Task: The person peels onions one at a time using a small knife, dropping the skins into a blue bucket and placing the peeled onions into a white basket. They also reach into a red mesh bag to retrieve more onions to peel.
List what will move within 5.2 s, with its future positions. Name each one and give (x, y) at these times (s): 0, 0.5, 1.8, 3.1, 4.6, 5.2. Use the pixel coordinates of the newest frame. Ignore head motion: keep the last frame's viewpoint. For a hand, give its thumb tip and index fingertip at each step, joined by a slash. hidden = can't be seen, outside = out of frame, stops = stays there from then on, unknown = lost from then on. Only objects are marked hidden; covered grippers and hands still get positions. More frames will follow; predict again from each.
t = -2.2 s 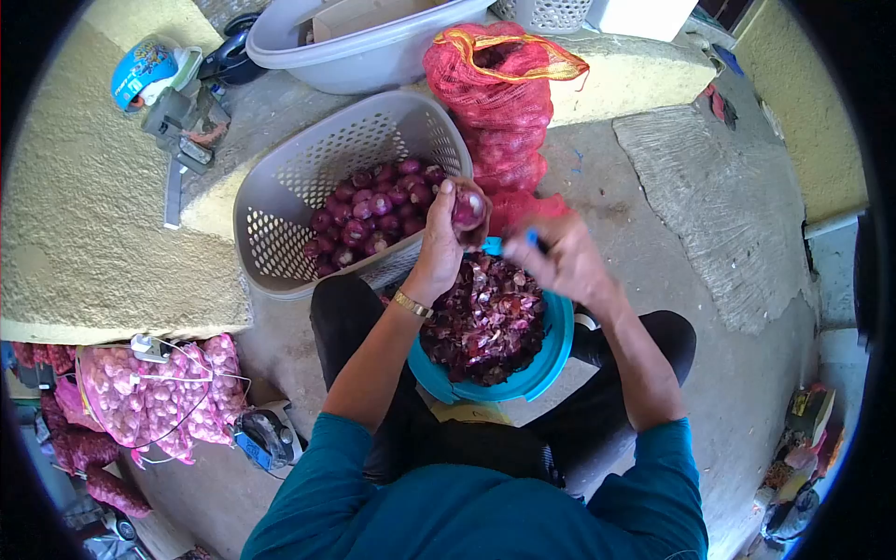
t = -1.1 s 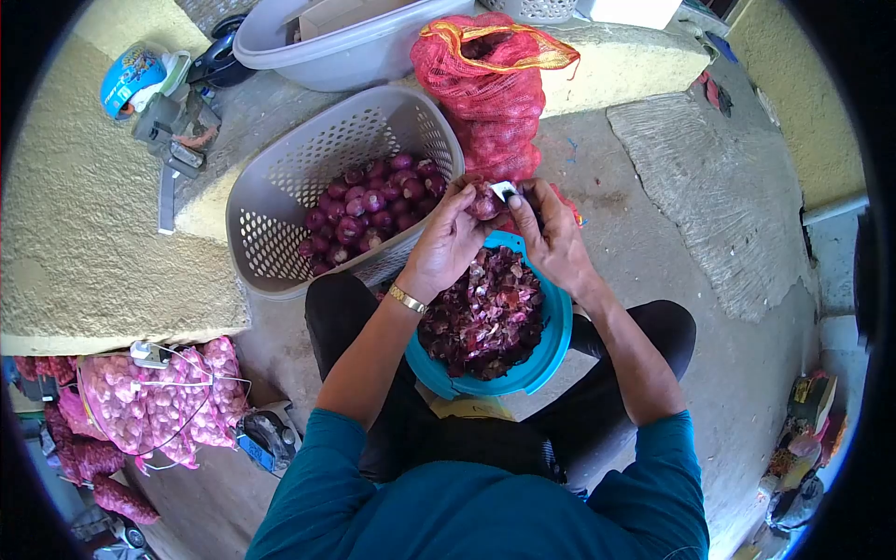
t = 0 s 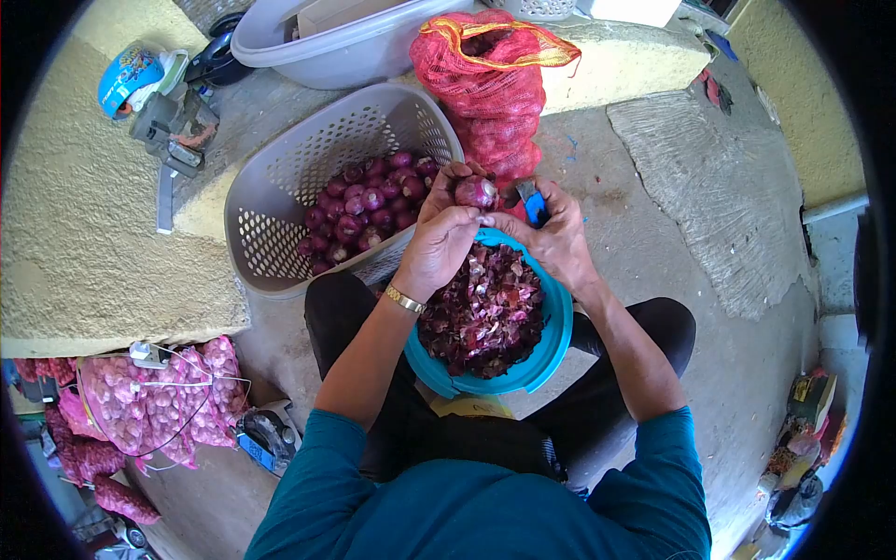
blue utility knife: (535, 207) (534, 203) (549, 191) (573, 215) (517, 248) (515, 194)
red onion: (475, 193) (470, 192) (507, 199) (559, 194) (434, 190) (472, 198)
left hand: (473, 214)/(469, 168) (475, 205)/(464, 168) (495, 188)/(507, 180) (531, 174)/(552, 188) (402, 176)/(442, 174) (468, 211)/(468, 171)
right hand: (490, 218)/(503, 199) (501, 198)/(509, 204) (553, 195)/(548, 187) (569, 223)/(582, 219) (508, 271)/(505, 256) (504, 198)/(509, 199)

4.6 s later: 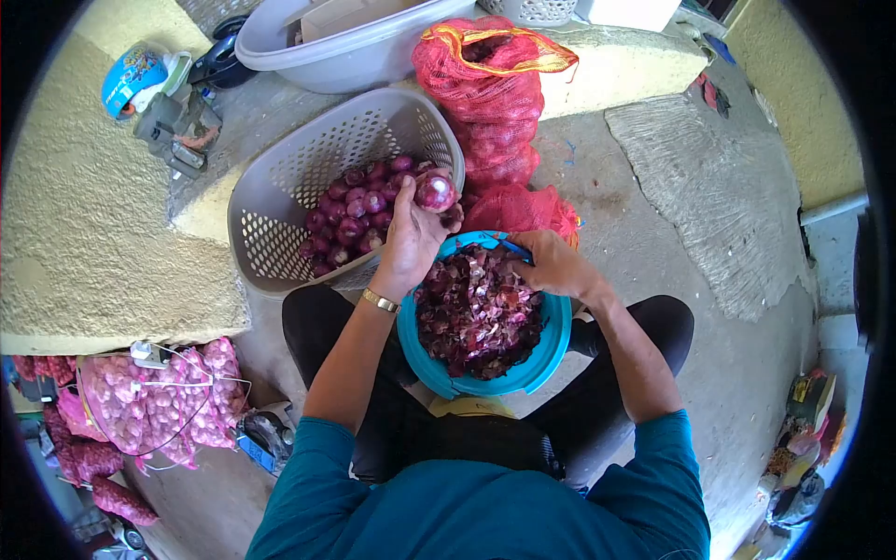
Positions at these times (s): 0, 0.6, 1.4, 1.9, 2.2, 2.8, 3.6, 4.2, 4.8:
blue utility knife: (517, 249) (515, 196) (511, 208) (516, 241) (519, 256) (512, 261) (520, 242) (521, 247) (530, 213)
red onion: (435, 192) (473, 199) (474, 202) (486, 214) (489, 219) (480, 220) (471, 209) (469, 207) (482, 217)
left hand: (405, 178)/(444, 176) (469, 212)/(468, 173) (483, 222)/(477, 182) (472, 207)/(488, 189) (474, 207)/(492, 194) (469, 207)/(485, 203) (450, 193)/(472, 189) (451, 194)/(469, 185) (486, 227)/(487, 198)
right hand: (508, 271)/(504, 257) (504, 199)/(508, 201) (489, 218)/(498, 210) (497, 251)/(522, 241) (501, 269)/(523, 253) (500, 276)/(509, 255) (498, 273)/(506, 253) (503, 277)/(520, 243) (498, 221)/(510, 218)

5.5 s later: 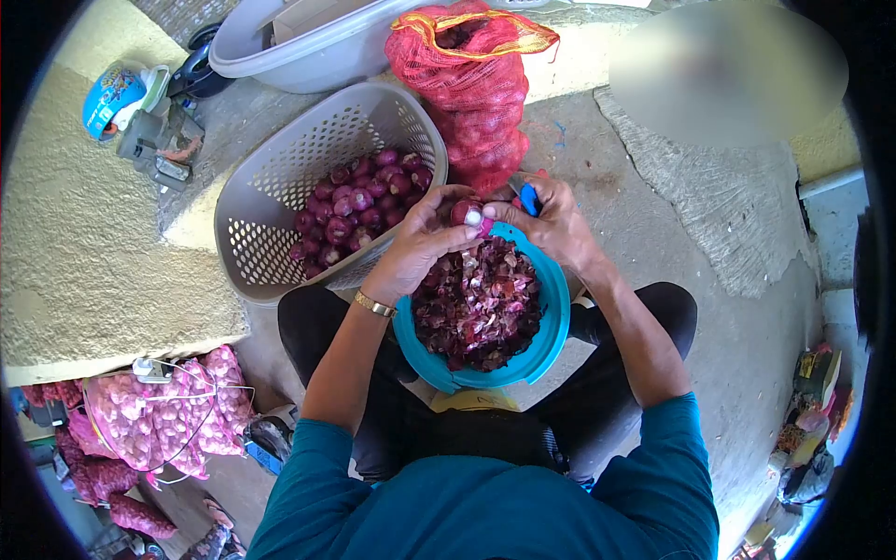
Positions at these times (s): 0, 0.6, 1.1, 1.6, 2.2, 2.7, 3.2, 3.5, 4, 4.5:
blue utility knife: (529, 199) (523, 200) (526, 200) (542, 192) (533, 203) (532, 209) (538, 212) (515, 218) (509, 190) (510, 234)
red onion: (469, 216) (469, 212) (472, 214) (460, 209) (472, 211) (469, 202) (465, 200) (464, 204) (461, 203) (419, 182)
left hand: (472, 226)/(473, 193) (467, 227)/(470, 193) (464, 223)/(475, 187) (466, 224)/(466, 186) (450, 199)/(475, 196) (452, 196)/(474, 191) (461, 201)/(455, 181) (464, 204)/(459, 189) (453, 196)/(450, 192) (397, 176)/(419, 171)
right hand: (486, 217)/(494, 200) (486, 218)/(498, 206) (493, 206)/(504, 208) (511, 199)/(523, 197) (497, 212)/(493, 190) (506, 219)/(515, 216) (509, 218)/(514, 220) (498, 223)/(507, 218) (492, 197)/(500, 194) (492, 251)/(507, 254)

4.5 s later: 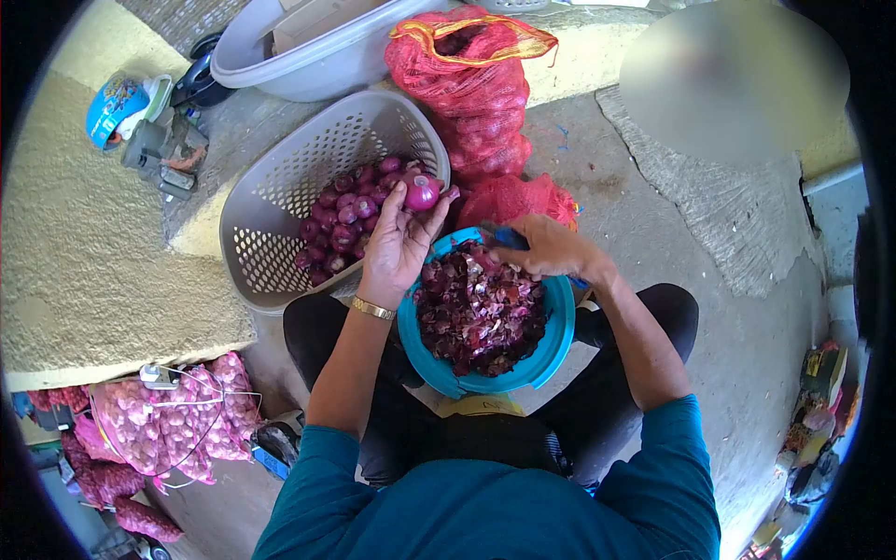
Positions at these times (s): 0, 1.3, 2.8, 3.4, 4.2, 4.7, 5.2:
blue utility knife: (512, 241) (490, 244) (502, 191) (496, 187) (489, 185) (490, 190) (487, 198)
left hand: (399, 185)/(420, 179) (447, 74)/(448, 75) (422, 171)/(465, 173) (438, 171)/(474, 170) (430, 176)/(466, 172) (431, 179)/(464, 174) (435, 181)/(461, 183)
right hand: (494, 258)/(510, 260) (501, 257)/(500, 237) (480, 199)/(500, 191) (459, 220)/(502, 192) (453, 214)/(504, 193) (453, 218)/(506, 198) (455, 219)/(499, 207)

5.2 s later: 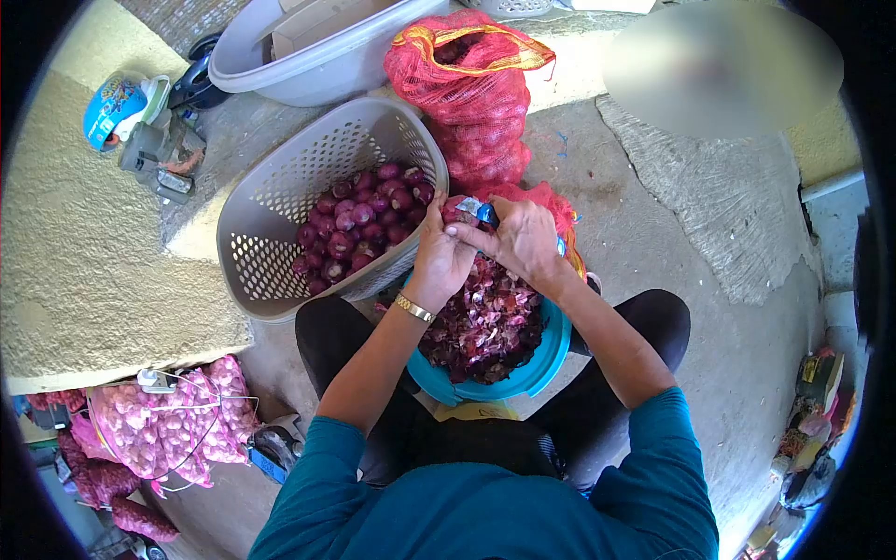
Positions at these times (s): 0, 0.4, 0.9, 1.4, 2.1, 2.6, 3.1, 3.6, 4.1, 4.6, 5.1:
blue utility knife: (486, 213) (484, 218) (493, 210) (504, 216) (493, 214) (499, 210) (500, 212) (493, 220) (522, 259) (514, 207) (504, 208)
red onion: (459, 213) (457, 212) (468, 207) (474, 215) (469, 206) (470, 207) (476, 206) (461, 209) (445, 194) (455, 197) (471, 211)
left hand: (434, 194)/(460, 196) (428, 197)/(455, 200) (441, 193)/(474, 192) (450, 182)/(487, 186) (446, 185)/(470, 185) (450, 187)/(469, 187) (451, 180)/(490, 183) (431, 186)/(470, 185) (408, 176)/(445, 172) (425, 183)/(462, 182) (446, 189)/(479, 182)
right hand: (453, 234)/(498, 221) (452, 233)/(494, 229) (463, 228)/(498, 211) (478, 232)/(502, 214) (468, 228)/(502, 218) (470, 225)/(501, 213) (474, 223)/(501, 213) (468, 230)/(499, 227) (491, 293)/(513, 269) (506, 218)/(519, 197) (476, 236)/(505, 204)

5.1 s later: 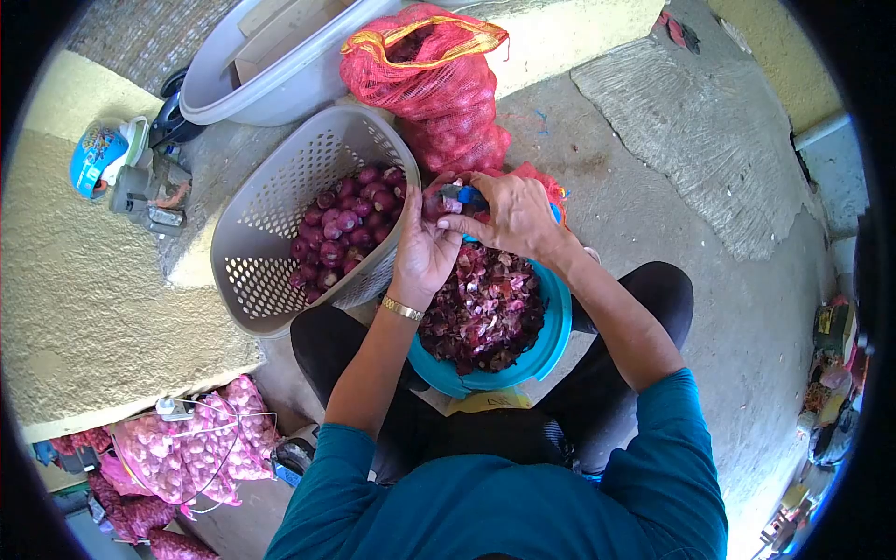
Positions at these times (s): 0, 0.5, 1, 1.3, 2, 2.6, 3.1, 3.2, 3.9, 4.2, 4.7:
blue utility knife: (470, 196) (472, 196) (481, 183) (477, 185) (482, 201) (480, 198) (492, 196) (489, 195) (500, 185) (501, 180) (492, 185)
red onion: (440, 203) (447, 201) (457, 204) (455, 204) (450, 195) (454, 194) (465, 204) (467, 207) (461, 209) (464, 215) (458, 216)
left hand: (411, 186)/(443, 173) (414, 189)/(448, 182) (449, 196)/(458, 179) (472, 214)/(455, 191) (460, 200)/(448, 190) (465, 198)/(460, 190) (472, 208)/(472, 198) (473, 214)/(472, 201) (473, 222)/(464, 197) (473, 228)/(465, 196) (470, 208)/(471, 199)
right hand: (445, 227)/(473, 191) (442, 218)/(480, 193) (455, 194)/(496, 196) (458, 196)/(481, 192) (489, 211)/(499, 199) (499, 206)/(497, 196) (507, 206)/(505, 194) (504, 200)/(504, 190) (473, 202)/(483, 188) (472, 200)/(478, 197) (467, 202)/(475, 199)

